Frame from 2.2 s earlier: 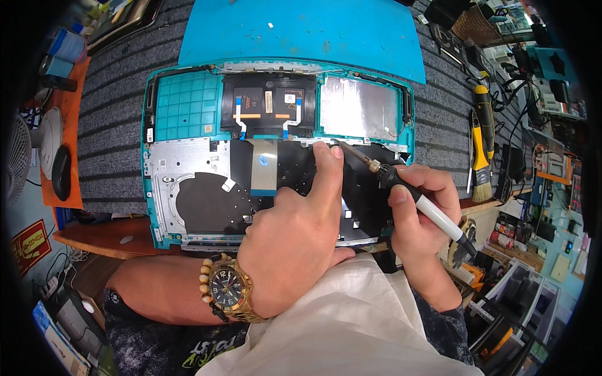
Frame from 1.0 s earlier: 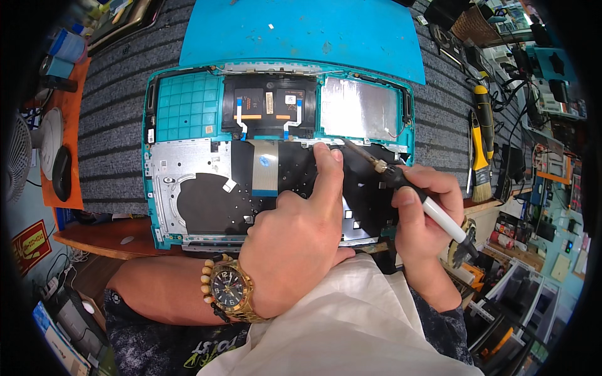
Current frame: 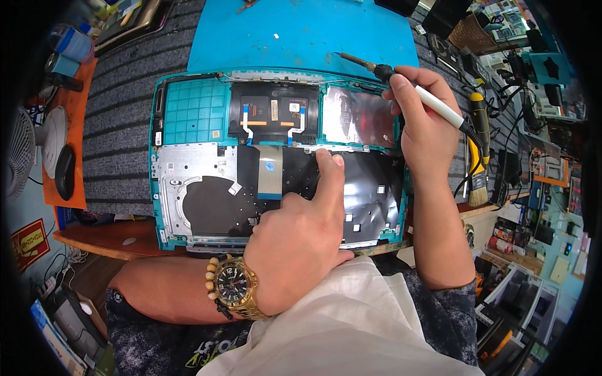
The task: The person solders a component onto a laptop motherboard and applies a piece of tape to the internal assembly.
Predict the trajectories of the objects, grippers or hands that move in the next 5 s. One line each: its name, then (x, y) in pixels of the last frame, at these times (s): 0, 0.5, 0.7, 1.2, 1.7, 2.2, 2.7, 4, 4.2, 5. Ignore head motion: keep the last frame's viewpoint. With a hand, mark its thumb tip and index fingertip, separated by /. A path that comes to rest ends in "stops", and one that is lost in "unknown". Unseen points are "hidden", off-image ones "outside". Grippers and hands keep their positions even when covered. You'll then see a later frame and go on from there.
soldering iron with white handle: (404, 84) (412, 86) (427, 130) (412, 184) stops
right hand: (392, 76)/(393, 68) (397, 79)/(400, 71) (419, 131)/(424, 117) (399, 187)/(406, 171) stops

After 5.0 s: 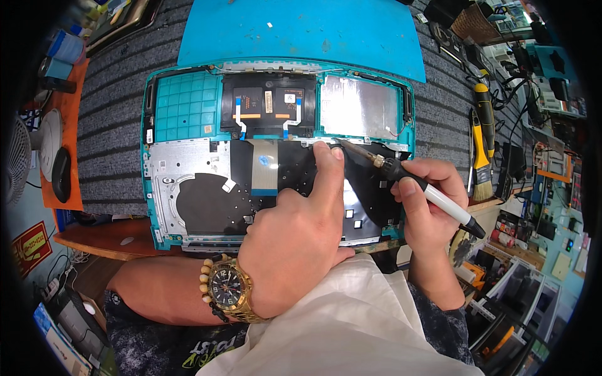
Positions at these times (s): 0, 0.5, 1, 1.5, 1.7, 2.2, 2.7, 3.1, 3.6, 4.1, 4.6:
soldering iron with white handle: (411, 180) (411, 181) (412, 181) (409, 182) (408, 183) (406, 138) (377, 135) (507, 130) (475, 68) (429, 70) (412, 67)

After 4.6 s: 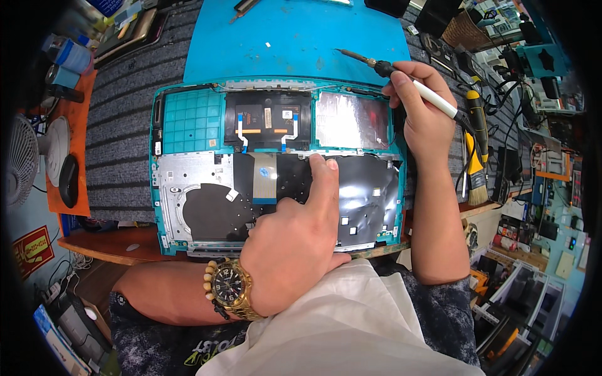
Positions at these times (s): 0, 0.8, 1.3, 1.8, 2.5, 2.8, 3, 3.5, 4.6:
soldering iron with white handle: (403, 80) (433, 97) (442, 182) (416, 194) (411, 191) stops
left hand: (337, 261)/(330, 169) (347, 254)/(331, 166) (349, 244)/(336, 163) (343, 247)/(336, 166) (345, 256)/(336, 164) stops
right hand: (392, 74)/(391, 66) (428, 94)/(426, 79) (438, 186)/(440, 165) (404, 196)/(412, 181) (398, 192)/(406, 176) (399, 189)/(406, 176) (398, 187)/(405, 177) (402, 192)/(409, 180) (398, 192)/(407, 181)

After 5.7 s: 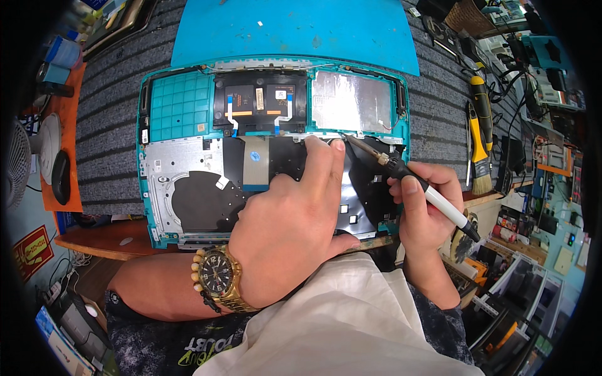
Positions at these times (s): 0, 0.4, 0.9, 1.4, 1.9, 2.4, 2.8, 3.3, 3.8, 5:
soldering iron with white handle: (414, 180) (414, 181) (412, 182) (414, 180) (414, 181) (413, 181) (412, 180) (412, 139) (389, 139) (467, 158)
left hand: (339, 245)/(335, 150) (340, 246)/(336, 150) (340, 245)/(336, 150) (340, 245)/(335, 150) (339, 246)/(334, 151) (339, 246)/(335, 149) (339, 245)/(334, 149) (342, 243)/(336, 150) (342, 242)/(337, 148) (334, 250)/(318, 168)
right hand: (400, 178)/(408, 167) (401, 178)/(410, 166) (398, 181)/(409, 168) (400, 179)/(409, 168) (401, 179)/(410, 168) (400, 178)/(408, 167) (400, 177)/(409, 167) (382, 182)/(385, 158) (379, 187)/(375, 159) (443, 147)/(458, 130)

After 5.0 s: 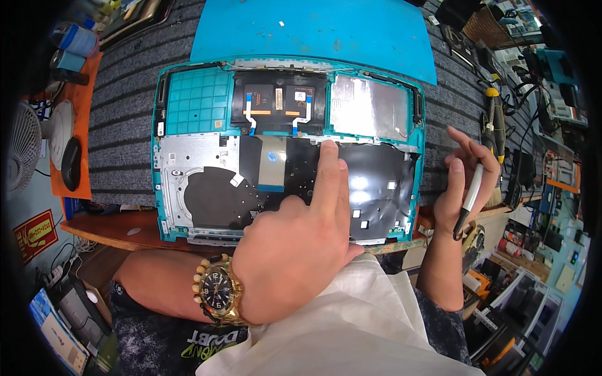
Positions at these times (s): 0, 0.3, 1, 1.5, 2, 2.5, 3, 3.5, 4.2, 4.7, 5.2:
teal laptop palmrest assembly: (285, 151) (285, 151) (285, 151) (285, 151) (310, 153) (347, 163) (347, 161) (347, 160) (349, 160) (346, 159) (339, 158)
left hand: (342, 253)/(333, 171) (341, 254)/(329, 177) (351, 261)/(336, 183) (181, 104)/(153, 78) (194, 142)/(167, 109) (249, 179)/(245, 140) (283, 223)/(280, 164) (294, 235)/(277, 167) (304, 223)/(283, 160) (299, 221)/(286, 154) (292, 223)/(280, 155)
right hand: (456, 158)/(471, 142) (455, 157)/(471, 141) (458, 156)/(474, 141) (448, 154)/(468, 136) (447, 150)/(462, 133) (464, 152)/(478, 135) (464, 157)/(476, 140) stops

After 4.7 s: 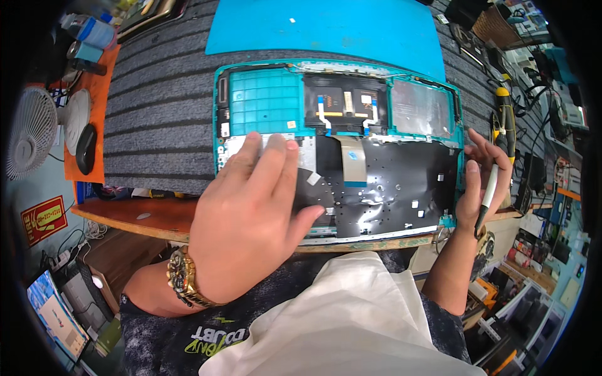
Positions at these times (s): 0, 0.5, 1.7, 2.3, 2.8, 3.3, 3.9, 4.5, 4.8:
left hand: (305, 212)/(294, 144) (298, 214)/(288, 145) (330, 168)/(348, 128) (310, 145)/(359, 140) (321, 135)/(360, 128) (319, 126)/(356, 121) (320, 135)/(354, 134) (320, 141)/(356, 131) (316, 142)/(358, 129)

